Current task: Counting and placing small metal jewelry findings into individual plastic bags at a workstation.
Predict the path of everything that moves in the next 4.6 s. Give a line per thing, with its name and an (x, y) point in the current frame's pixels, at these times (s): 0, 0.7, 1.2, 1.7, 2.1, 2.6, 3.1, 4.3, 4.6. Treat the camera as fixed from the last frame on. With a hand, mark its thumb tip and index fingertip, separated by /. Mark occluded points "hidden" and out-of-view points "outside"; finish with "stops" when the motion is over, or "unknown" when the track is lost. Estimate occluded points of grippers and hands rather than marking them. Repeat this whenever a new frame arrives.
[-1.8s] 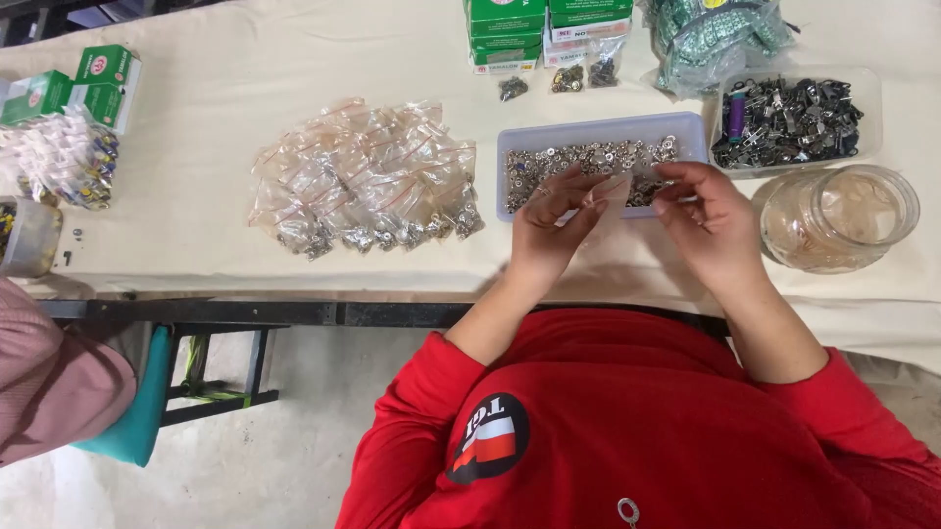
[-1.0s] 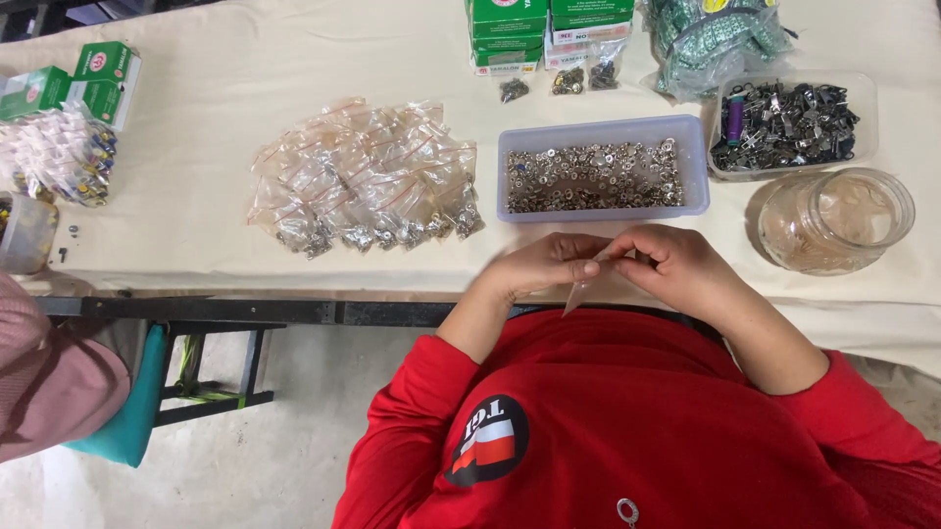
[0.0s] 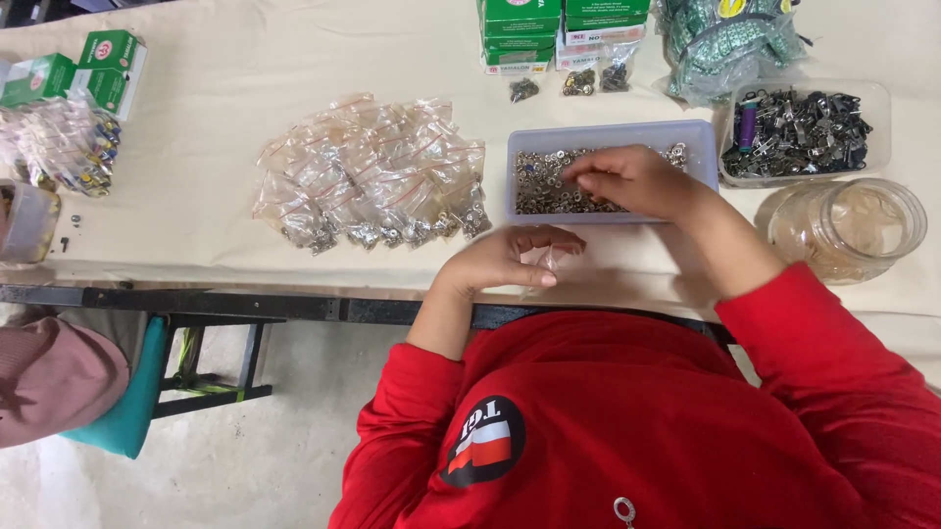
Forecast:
small clear zip bag: (545, 264) (546, 263) (542, 261) (538, 263) (537, 199) (528, 139) (542, 147) (581, 170) (590, 170)
left hand: (558, 286)/(579, 244) (558, 284)/(566, 255) (558, 281)/(562, 252) (553, 280)/(558, 250) (546, 217)/(547, 175) (546, 141)/(518, 101) (558, 155)/(531, 115) (598, 180)/(582, 138) (604, 182)/(593, 145)
right hand: (583, 183)/(565, 174) (544, 166)/(527, 166) (540, 211)/(540, 207) (563, 184)/(560, 192) (636, 175)/(630, 179) (573, 183)/(567, 181) (566, 174)/(574, 169) (640, 156)/(635, 143) (643, 153)/(639, 141)

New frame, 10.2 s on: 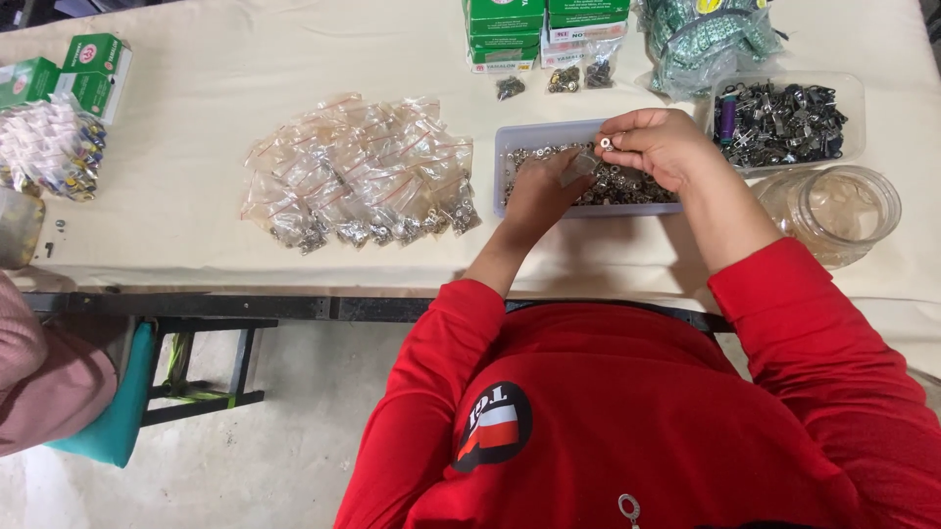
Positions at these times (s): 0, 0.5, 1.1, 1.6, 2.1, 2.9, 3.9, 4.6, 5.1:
handful of small silver metal findings: (607, 144) (629, 140) (601, 149) (607, 145) (614, 143) hidden hidden hidden hidden
right hand: (613, 143)/(604, 129) (629, 143)/(623, 121) (600, 161)/(586, 144) (611, 150)/(600, 129) (618, 146)/(605, 126) (603, 149)/(575, 139) (600, 199)/(588, 180) (622, 155)/(622, 143) (597, 153)/(589, 144)

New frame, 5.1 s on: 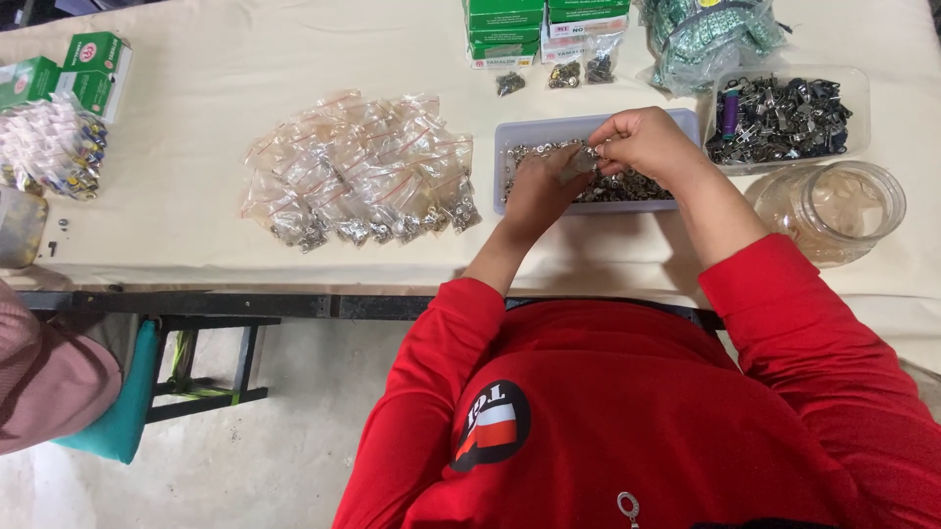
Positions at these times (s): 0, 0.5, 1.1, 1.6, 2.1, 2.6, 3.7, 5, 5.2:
right hand: (598, 150)/(589, 141) (611, 142)/(606, 129) (604, 136)/(596, 124) (605, 134)/(597, 119) (605, 139)/(595, 129) (608, 138)/(593, 130) (626, 170)/(618, 163) (604, 134)/(602, 126) (600, 146)/(592, 142)

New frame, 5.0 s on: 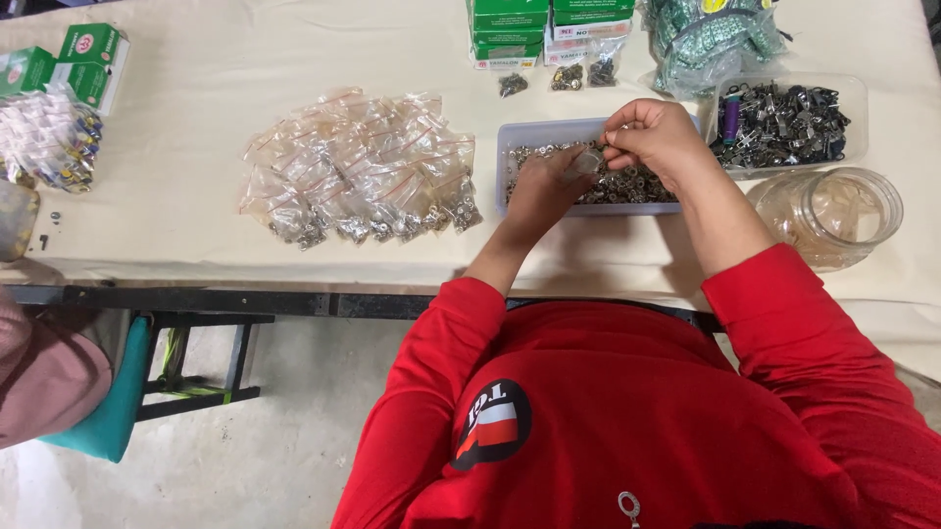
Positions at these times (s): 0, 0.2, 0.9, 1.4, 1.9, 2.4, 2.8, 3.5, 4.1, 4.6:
small clear zip bag: (584, 163) (581, 164) (580, 164) (580, 164) (582, 162) (593, 152) (586, 200) (337, 207) hidden hidden
left hand: (597, 179)/(589, 147) (597, 178)/(591, 144) (597, 179)/(590, 146) (595, 180)/(590, 147) (591, 177)/(588, 145) (601, 183)/(608, 165) (584, 214)/(595, 205) (354, 224)/(358, 217) (393, 232)/(330, 221) (377, 218)/(326, 199)
right hand: (608, 136)/(606, 128) (604, 148)/(596, 144) (599, 154)/(591, 145) (601, 145)/(592, 142) (614, 142)/(591, 137) (605, 140)/(600, 134) (596, 190)/(581, 173) (718, 213)/(710, 180) (727, 211)/(716, 178) (855, 191)/(848, 175)

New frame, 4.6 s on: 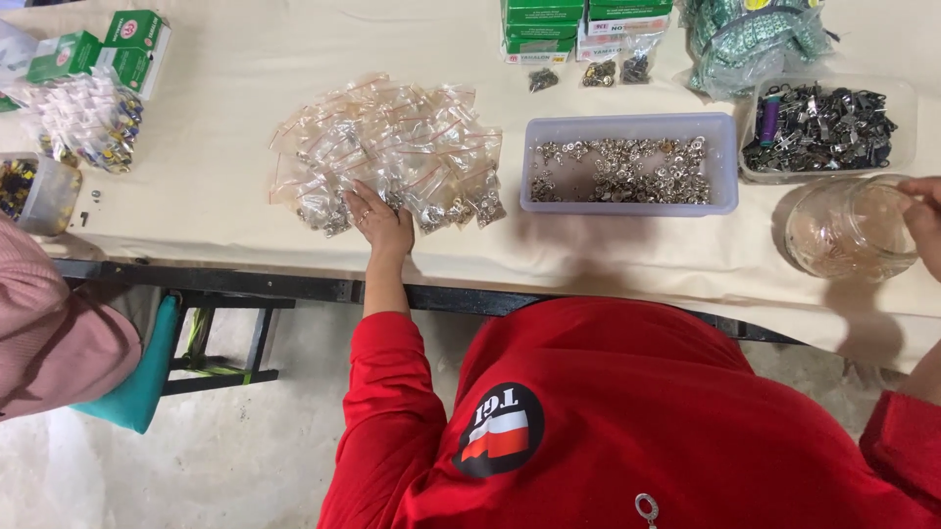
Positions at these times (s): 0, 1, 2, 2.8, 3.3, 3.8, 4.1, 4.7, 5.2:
small clear zip bag: (887, 198) hidden (648, 196) (625, 215) (634, 246) (607, 251) (577, 189) (552, 175) (558, 156)
left hand: (402, 208)/(353, 186) (507, 185)/(460, 133) (611, 163)/(647, 147) (644, 219)/(651, 201) (633, 265)/(648, 240) (622, 264)/(635, 245) (584, 199)/(593, 169) (558, 177)/(558, 149) (569, 159)/(568, 130)

